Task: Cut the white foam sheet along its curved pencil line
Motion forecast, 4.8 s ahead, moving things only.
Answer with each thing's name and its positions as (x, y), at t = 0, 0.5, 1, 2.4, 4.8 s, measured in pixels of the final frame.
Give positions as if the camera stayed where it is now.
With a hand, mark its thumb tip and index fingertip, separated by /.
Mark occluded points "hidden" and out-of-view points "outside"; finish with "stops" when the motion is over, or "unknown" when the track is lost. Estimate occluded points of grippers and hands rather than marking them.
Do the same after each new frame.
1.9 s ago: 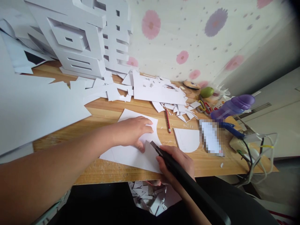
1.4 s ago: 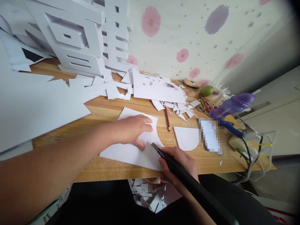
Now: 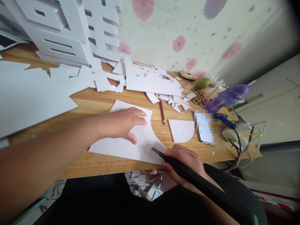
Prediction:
white foam sheet with concave curved edge: (128, 139) (129, 139) (128, 139) (129, 135) (164, 196)
black utility knife: (202, 184) (208, 186) (219, 191) (191, 180) (196, 206)
left hand: (135, 142)/(145, 125) (135, 141)/(146, 125) (134, 141)/(146, 124) (128, 124)/(126, 104) unknown
right hand: (167, 164)/(163, 155) (171, 169)/(168, 159) (179, 172)/(174, 166) (173, 187)/(163, 171) (171, 201)/(170, 191)

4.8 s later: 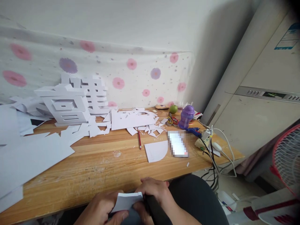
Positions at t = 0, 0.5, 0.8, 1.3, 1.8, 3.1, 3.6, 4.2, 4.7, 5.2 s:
white foam sheet with concave curved edge: (128, 206) (123, 210) (119, 209) outside outside (108, 180) (103, 179) (104, 178) (109, 182) (108, 185)
black utility knife: (157, 212) (145, 214) (150, 209) (148, 187) (153, 174) hidden (150, 177) (149, 182) (143, 166) (140, 169)
right hand: (134, 209)/(135, 202) (129, 213)/(127, 208) (128, 206)/(128, 205) (120, 202)/(125, 201) (127, 190)/(134, 189) unknown

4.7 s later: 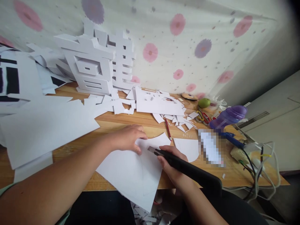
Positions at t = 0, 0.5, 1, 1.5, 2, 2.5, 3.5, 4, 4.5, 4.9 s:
black utility knife: (186, 169) (181, 171) (181, 178) (181, 180) (184, 184) (187, 190) (191, 207) (191, 220) outside outside
right hand: (159, 155)/(159, 150) (155, 157)/(155, 150) (155, 159)/(154, 153) (156, 161)/(155, 156) (159, 164)/(157, 159) (160, 167)/(158, 162) (162, 176)/(161, 171) (163, 184)/(163, 177) (164, 193)/(163, 185) (165, 204)/(165, 196)

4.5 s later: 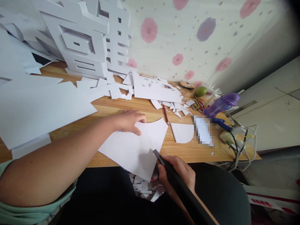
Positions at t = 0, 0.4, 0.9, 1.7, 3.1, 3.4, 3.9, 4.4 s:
white foam sheet with concave curved edge: (134, 148) (134, 147) (134, 146) (135, 148) (150, 194) (146, 184) (143, 168) (136, 157)
black utility knife: (184, 191) (186, 200) (186, 211) (183, 179) (221, 182) (217, 170) (225, 165) (198, 152)
left hand: (140, 133)/(143, 125) (140, 133)/(143, 125) (140, 133)/(143, 125) (138, 134)/(142, 125) (157, 154)/(147, 147) (153, 151)/(141, 144) (152, 141)/(144, 138) (145, 134)/(144, 128)
right hand: (162, 166)/(161, 160) (163, 174)/(163, 168) (164, 181)/(164, 174) (163, 177)/(162, 172) (192, 200)/(183, 183) (183, 184)/(176, 169) (191, 165)/(186, 159) (168, 145)/(167, 137)

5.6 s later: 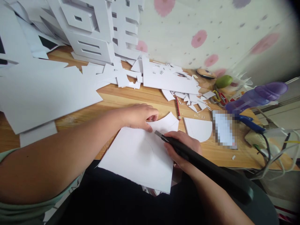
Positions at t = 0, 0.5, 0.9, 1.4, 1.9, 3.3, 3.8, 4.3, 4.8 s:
white foam sheet with concave curved edge: (141, 154) (142, 151) (141, 151) (140, 151) (141, 147) (140, 161) (145, 166) (147, 166) (130, 143)
black utility knife: (204, 163) (205, 165) (208, 167) (213, 171) (223, 191) (201, 167) (216, 175) (228, 181) (170, 117)
left hand: (151, 131)/(152, 122) (150, 131)/(153, 122) (150, 130)/(156, 122) (152, 129)/(162, 129) (152, 129)/(161, 128) (157, 143)/(153, 126) (166, 169)/(150, 153) (172, 182)/(164, 161) unknown
right hand: (166, 143)/(164, 137) (169, 146)/(166, 140) (172, 149)/(169, 143) (174, 150)/(171, 146) (179, 160)/(176, 154) (176, 166)/(173, 166) (199, 208)/(186, 180) (218, 220)/(200, 194) (176, 113)/(180, 124)

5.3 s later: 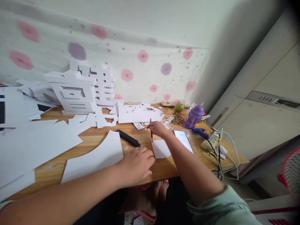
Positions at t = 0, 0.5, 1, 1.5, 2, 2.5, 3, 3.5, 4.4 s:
white foam sheet with concave curved edge: (95, 165) (95, 165) (95, 165) (95, 165) (95, 165) (95, 165) (95, 165) (95, 173) (97, 178)
red pencil: (151, 130) (174, 137) (174, 146) (173, 145) (174, 145) (175, 144) (175, 142) (150, 133) (150, 133)
left hand: (148, 170)/(151, 162) (157, 180)/(159, 159) (157, 178)/(158, 160) (156, 178)/(159, 160) (156, 178)/(159, 161) (156, 178)/(158, 161) (154, 162)/(157, 157) (101, 150)/(104, 144) (89, 168)/(89, 155)
right hand: (148, 127)/(147, 127) (173, 134)/(167, 136) (163, 145)/(166, 147) (164, 145)/(167, 147) (165, 145)/(168, 147) (166, 144)/(169, 145) (166, 135)/(165, 134) (189, 138)/(187, 138) (131, 182)/(124, 174)

